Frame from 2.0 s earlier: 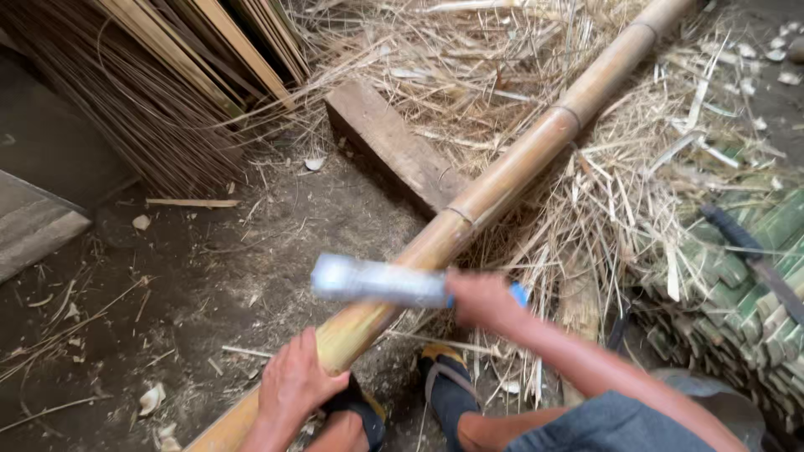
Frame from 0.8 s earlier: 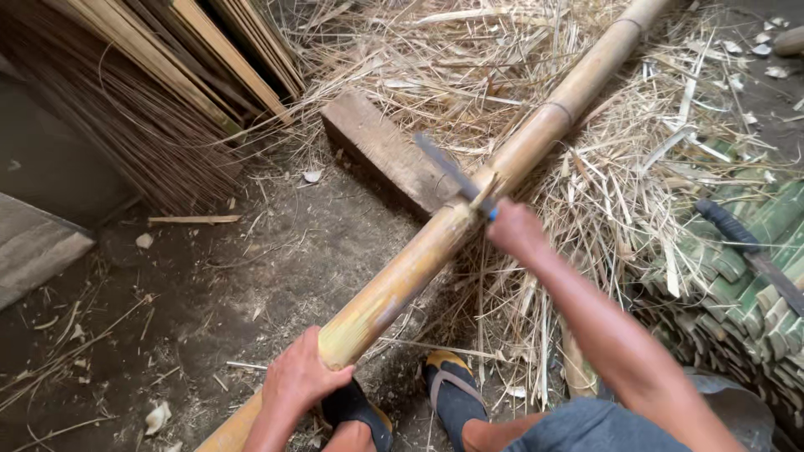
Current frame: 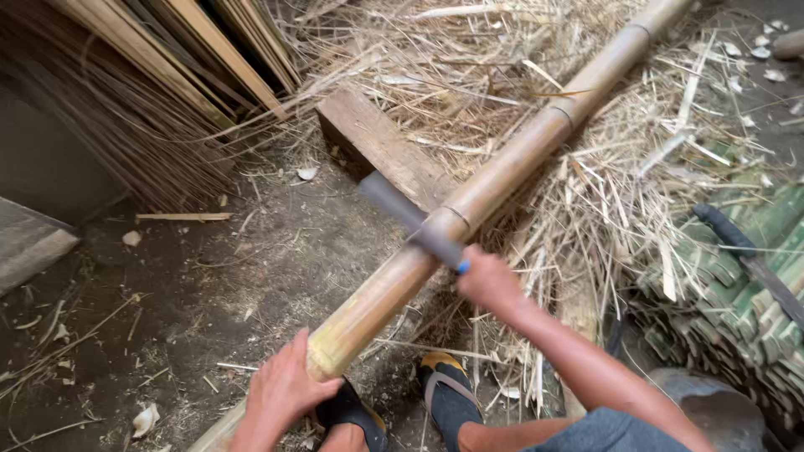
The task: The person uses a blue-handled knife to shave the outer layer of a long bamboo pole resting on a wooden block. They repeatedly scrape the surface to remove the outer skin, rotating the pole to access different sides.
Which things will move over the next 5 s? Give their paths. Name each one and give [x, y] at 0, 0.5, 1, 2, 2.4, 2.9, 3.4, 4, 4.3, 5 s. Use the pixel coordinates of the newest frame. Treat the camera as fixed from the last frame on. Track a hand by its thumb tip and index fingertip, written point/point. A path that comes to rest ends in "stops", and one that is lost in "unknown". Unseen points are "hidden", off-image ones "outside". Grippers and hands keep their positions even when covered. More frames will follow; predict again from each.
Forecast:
long bamboo pole: [452, 223] [456, 223] [459, 211] [441, 209] [444, 220] [446, 216] [443, 218] [440, 219] [444, 215] [425, 226]
blue-handled knife: [436, 241] [437, 238] [456, 215] [542, 166] [419, 254] [417, 249] [412, 264] [411, 287] [425, 234] [450, 215]
left hand: [337, 385]/[302, 328] [342, 382]/[312, 348] [337, 385]/[309, 354] [320, 367]/[282, 313] [329, 371]/[299, 332] [330, 368]/[304, 335] [327, 366]/[313, 338] [320, 359]/[317, 341] [317, 356]/[317, 341] [312, 351]/[311, 346]
right hand: [473, 275]/[472, 272] [472, 267]/[472, 266] [488, 249]/[490, 246] [550, 214]/[555, 218] [457, 284]/[456, 280] [458, 278]/[457, 275] [462, 275]/[461, 274] [463, 277]/[460, 274] [468, 266]/[465, 262] [487, 238]/[486, 240]

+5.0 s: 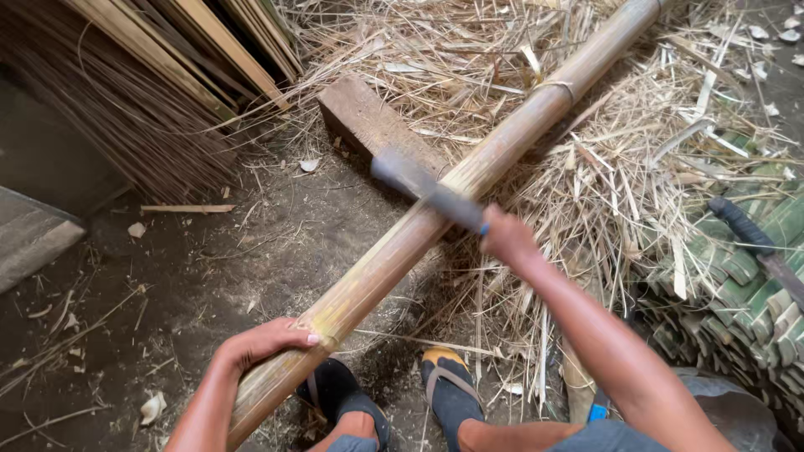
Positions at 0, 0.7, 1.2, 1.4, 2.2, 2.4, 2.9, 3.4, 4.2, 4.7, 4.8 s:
long bamboo pole: [430, 218] [455, 214] [440, 224] [454, 208] [445, 213] [444, 213] [437, 213] [444, 207] [463, 209] [450, 210] [454, 211]
blue-handled knife: [455, 207] [425, 248] [464, 201] [499, 167] [437, 235] [503, 165] [456, 198] [461, 181] [450, 221] [478, 197] [426, 252]
left hand: [316, 344]/[315, 338] [342, 369]/[312, 334] [346, 361]/[321, 323] [345, 364]/[319, 325] [337, 358]/[321, 327] [337, 364]/[320, 333] [339, 349]/[329, 327] [340, 348]/[331, 326] [336, 346]/[301, 308] [338, 353]/[304, 313] [338, 353]/[304, 311]
right hand: [493, 230]/[492, 233] [474, 267]/[471, 263] [502, 227]/[505, 223] [521, 209]/[527, 204] [483, 252]/[481, 247] [520, 204]/[521, 201] [487, 233]/[488, 228] [496, 217]/[495, 213] [485, 257]/[487, 249] [504, 237]/[508, 231] [470, 281]/[467, 272]

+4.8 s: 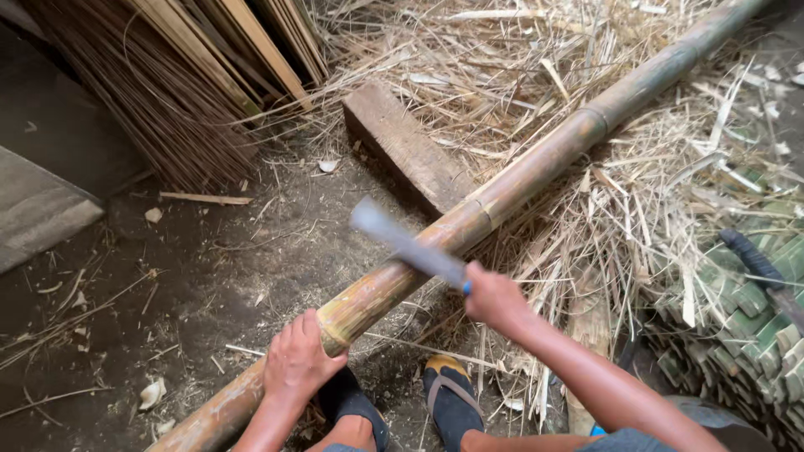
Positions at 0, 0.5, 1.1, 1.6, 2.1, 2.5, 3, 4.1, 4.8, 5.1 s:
long bamboo pole: [467, 222] [468, 220] [461, 221] [476, 229] [477, 230] [477, 224] [480, 227] [468, 235] [485, 227] [496, 228]
blue-handled knife: [436, 261] [427, 268] [460, 232] [440, 274] [460, 257] [467, 241] [464, 250] [477, 241] [572, 248] [574, 259]
left hand: [344, 355]/[314, 311] [343, 354]/[313, 312] [337, 352]/[310, 316] [345, 363]/[320, 322] [350, 370]/[323, 325] [352, 367]/[324, 332] [357, 362]/[329, 321] [356, 365]/[328, 328] [369, 308]/[343, 275] [484, 287]/[472, 218]
right hand: [477, 293]/[475, 284] [472, 294]/[470, 284] [493, 263]/[496, 251] [480, 303]/[481, 297] [498, 293]/[496, 290] [496, 276]/[499, 272] [499, 282]/[498, 272] [515, 266]/[515, 261] [554, 269]/[563, 283] [548, 285]/[553, 298]

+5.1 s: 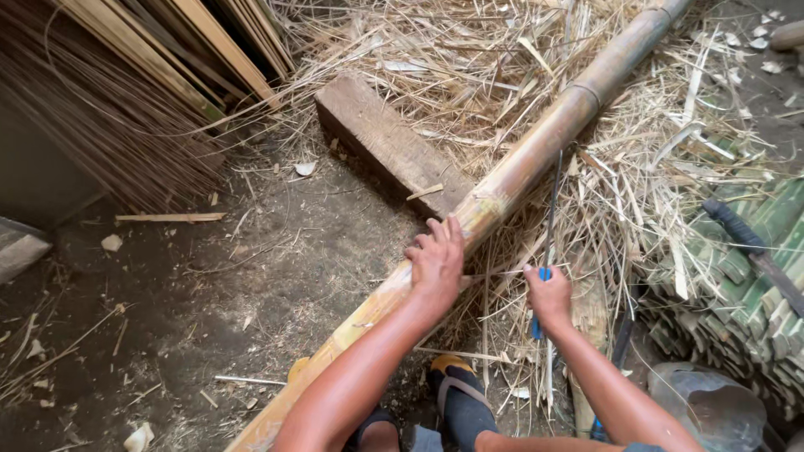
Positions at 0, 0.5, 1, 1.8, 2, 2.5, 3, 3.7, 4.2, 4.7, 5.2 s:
long bamboo pole: [471, 218] [430, 208] [431, 225] [447, 218] [449, 216] [453, 220] [437, 212] [444, 218] [431, 221] [439, 221] [433, 220]
blue-handled knife: [549, 241] [545, 223] [506, 183] [443, 217] [404, 278] [415, 280] [463, 186] [519, 163] [430, 219] [414, 250] [459, 206]
left hand: [465, 279]/[445, 211] [276, 365]/[285, 342] [355, 342]/[327, 281] [361, 365]/[331, 320] [361, 367]/[332, 317] [365, 359]/[331, 318] [361, 356]/[331, 316] [347, 364]/[312, 310] [348, 359]/[316, 325] stops
right hand: [526, 269]/[532, 282] [532, 252]/[540, 263] [520, 227]/[525, 223] [476, 243]/[478, 240] [449, 289]/[449, 282] [463, 284]/[459, 280] [499, 219]/[497, 219] [535, 209]/[541, 208] [461, 252]/[464, 251] [455, 275]/[456, 278] [494, 233]/[498, 233]

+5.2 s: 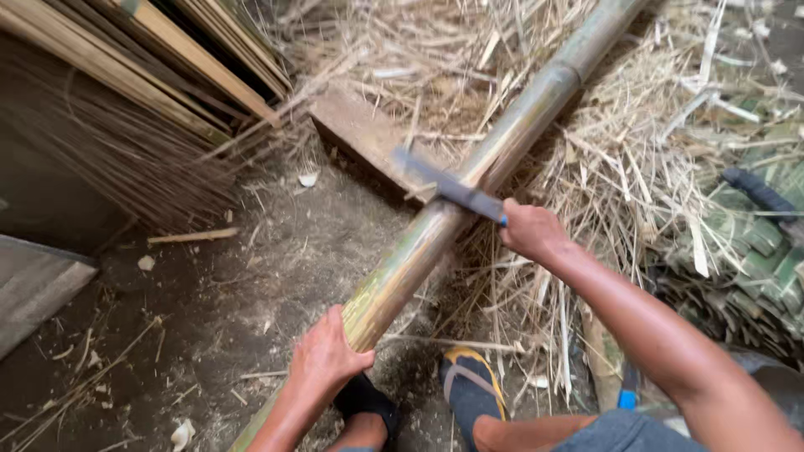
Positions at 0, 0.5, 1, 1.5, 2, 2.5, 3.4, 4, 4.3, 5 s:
blue-handled knife: [472, 200] [529, 171] [440, 234] [405, 283] [413, 275] [429, 261] [524, 152] [450, 212] [479, 173] [495, 173]
left hand: [366, 361]/[336, 323] [358, 372]/[323, 323] [356, 366]/[324, 323] [357, 361]/[326, 330] [355, 359]/[322, 320] [355, 356]/[322, 314] [359, 364]/[326, 316] [361, 366]/[330, 324] [361, 370]/[328, 326] [364, 376]/[358, 347]
right hand: [510, 225]/[515, 223] [567, 186]/[575, 187] [477, 266]/[480, 261] [461, 292]/[455, 287] [459, 290]/[457, 280] [478, 267]/[467, 248] [542, 203]/[550, 198] [486, 247]/[487, 244] [506, 207]/[511, 205] [527, 207]/[532, 201]

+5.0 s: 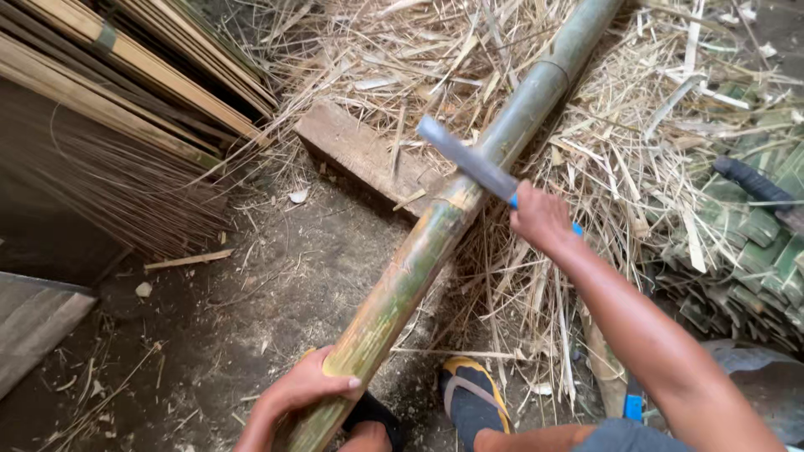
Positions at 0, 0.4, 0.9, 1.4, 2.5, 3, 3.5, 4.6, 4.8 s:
blue-handled knife: [490, 176] [430, 260] [436, 249] [424, 280] [448, 218] [468, 198] [409, 306] [426, 279] [474, 178]
left hand: [360, 381]/[355, 352] [363, 383]/[331, 342] [365, 378]/[335, 342] [364, 386]/[338, 348] [356, 372]/[347, 341] [352, 372]/[355, 349] [355, 384]/[319, 335] [358, 381]/[326, 337] [357, 382]/[326, 342]
right hand: [523, 209]/[528, 203] [474, 290]/[475, 283] [481, 274]/[481, 273] [469, 288]/[472, 287] [491, 245]/[490, 241] [505, 227]/[507, 224] [455, 313]/[449, 304] [472, 279]/[471, 274] [505, 212]/[510, 212]

